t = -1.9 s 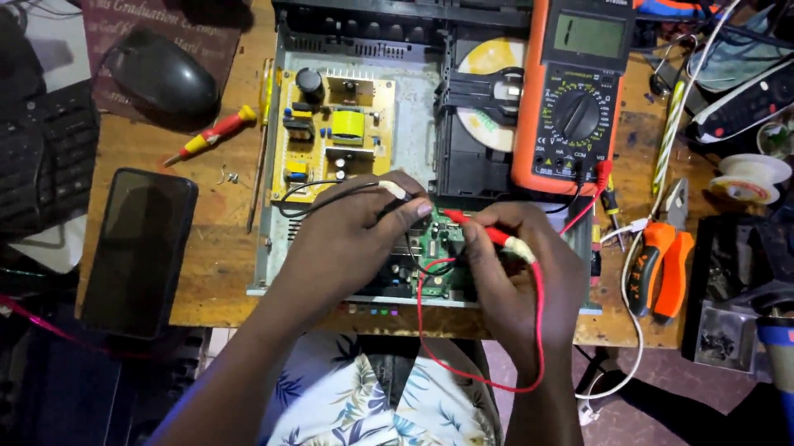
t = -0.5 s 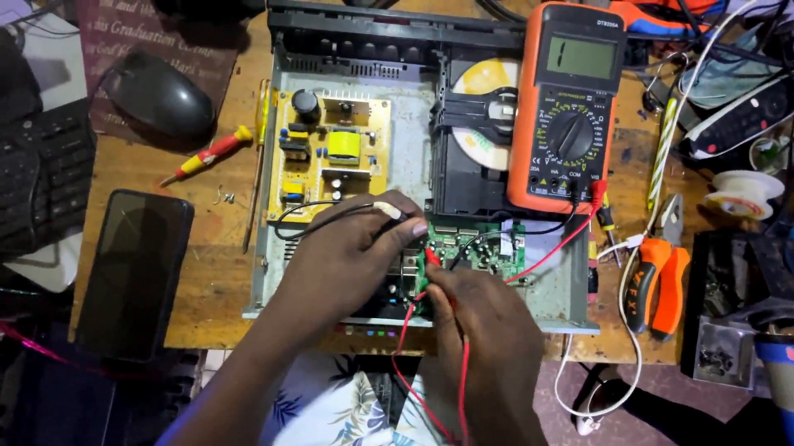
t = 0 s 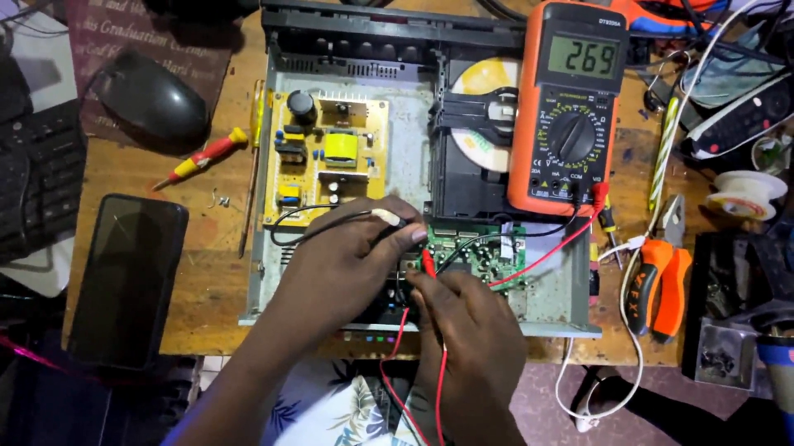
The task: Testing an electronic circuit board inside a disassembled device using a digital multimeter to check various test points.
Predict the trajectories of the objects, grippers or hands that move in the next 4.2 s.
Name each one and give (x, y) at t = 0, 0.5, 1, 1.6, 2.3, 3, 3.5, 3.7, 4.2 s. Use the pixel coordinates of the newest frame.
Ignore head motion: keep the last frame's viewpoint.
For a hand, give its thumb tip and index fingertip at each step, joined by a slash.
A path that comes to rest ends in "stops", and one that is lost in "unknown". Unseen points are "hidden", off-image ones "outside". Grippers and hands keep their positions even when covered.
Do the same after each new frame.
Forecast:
left hand: (416, 229)/(420, 236) (419, 231)/(421, 236) (420, 230)/(416, 250) stops

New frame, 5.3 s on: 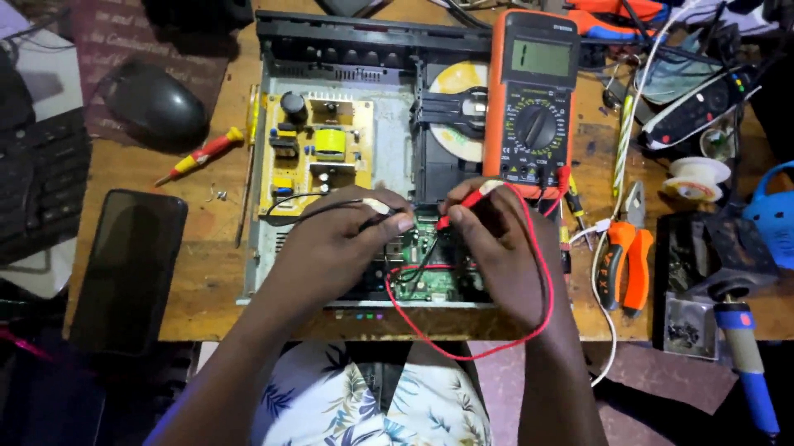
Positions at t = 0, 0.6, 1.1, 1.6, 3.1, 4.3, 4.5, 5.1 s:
right hand: (454, 206)/(450, 203) (445, 205)/(446, 215) (446, 212)/(450, 214) (447, 212)/(451, 213) (450, 208)/(454, 221) (448, 209)/(452, 219) stops

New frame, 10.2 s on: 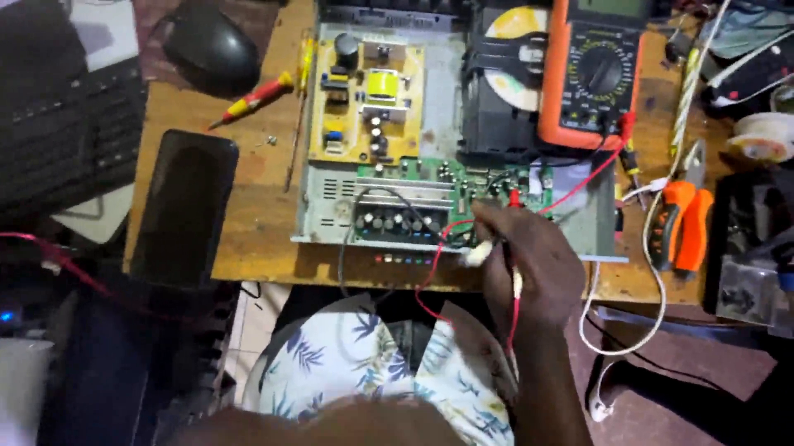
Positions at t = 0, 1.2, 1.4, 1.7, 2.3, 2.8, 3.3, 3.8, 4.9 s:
red multimeter probe: (515, 235) (538, 181) (523, 186) (522, 181) (516, 180) (517, 194) stops
black multimeter probe: (491, 243) (446, 173) (445, 175) (448, 174) stops
right hand: (487, 234)/(473, 218) (515, 180)/(513, 180) (500, 183)/(507, 184) (500, 178)/(508, 177) (497, 179)/(502, 176) (497, 189)/(500, 190) (501, 192)/(498, 187) (503, 192)/(497, 188) (495, 190)/(495, 185)

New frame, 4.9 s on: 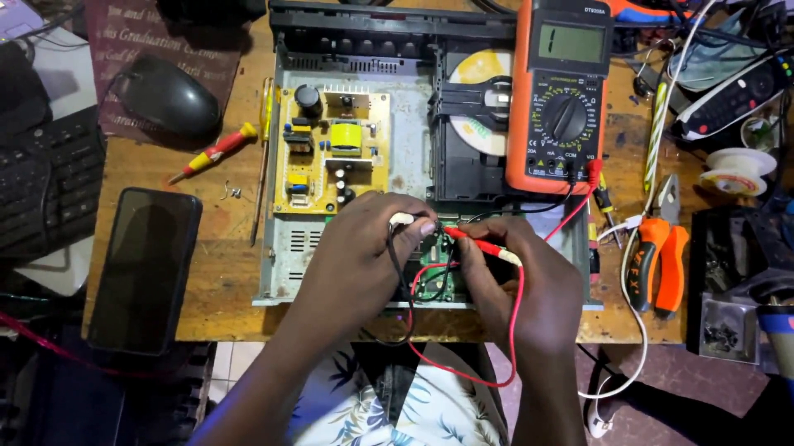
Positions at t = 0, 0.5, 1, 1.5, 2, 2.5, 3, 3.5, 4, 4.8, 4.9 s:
red multimeter probe: (483, 245) (484, 246) (492, 251) (504, 254) (546, 285) (562, 276) (546, 270) (538, 269) (533, 273) (582, 276) (585, 278)
black multimeter probe: (418, 222) (418, 220) (418, 220) (413, 231) (431, 258) (449, 276) (449, 274) stops
left hand: (432, 223)/(430, 221) (432, 223)/(430, 220) (432, 221)/(430, 221) (426, 231)/(425, 229) (443, 263)/(452, 254) (465, 288)/(478, 272) (469, 294)/(483, 267) (471, 288)/(482, 267) (470, 291)/(483, 265) (472, 282)/(484, 263) (470, 283)/(482, 263)
right hand: (465, 242)/(465, 236) (469, 242)/(464, 238) (478, 248)/(476, 243) (489, 251)/(487, 247) (527, 277)/(523, 275) (540, 270)/(544, 269) (527, 260)/(526, 263) (516, 258)/(522, 263) (514, 268)/(513, 266) (561, 262)/(572, 268) (568, 264)/(577, 268)

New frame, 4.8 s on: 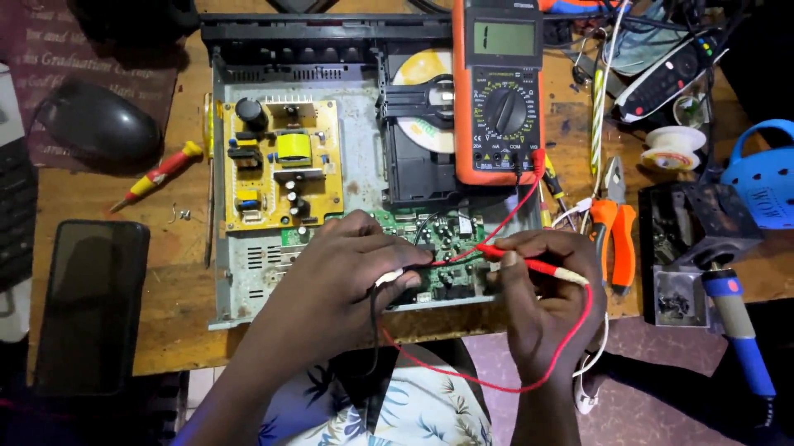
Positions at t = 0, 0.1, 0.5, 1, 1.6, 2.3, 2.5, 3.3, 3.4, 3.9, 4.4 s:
red multimeter probe: (532, 264) (535, 265) (565, 256) (525, 261) stops
black multimeter probe: (404, 270) (404, 270) (403, 267) (431, 256) (444, 249) (444, 249) (444, 250) (447, 241) stops
left hand: (424, 282)/(438, 262) (424, 283)/(436, 262) (421, 276)/(433, 262) (446, 266)/(451, 249) (462, 258)/(462, 243) (460, 259)/(460, 244) (461, 259)/(461, 244) (462, 244)/(457, 237) (463, 241)/(457, 236) (465, 236)/(455, 234) (466, 241)/(460, 239)
right hand: (512, 253)/(522, 257) (519, 253)/(527, 257) (548, 249)/(559, 248) (508, 248)/(507, 249) (511, 246)/(519, 245) (510, 245)/(514, 248) stops

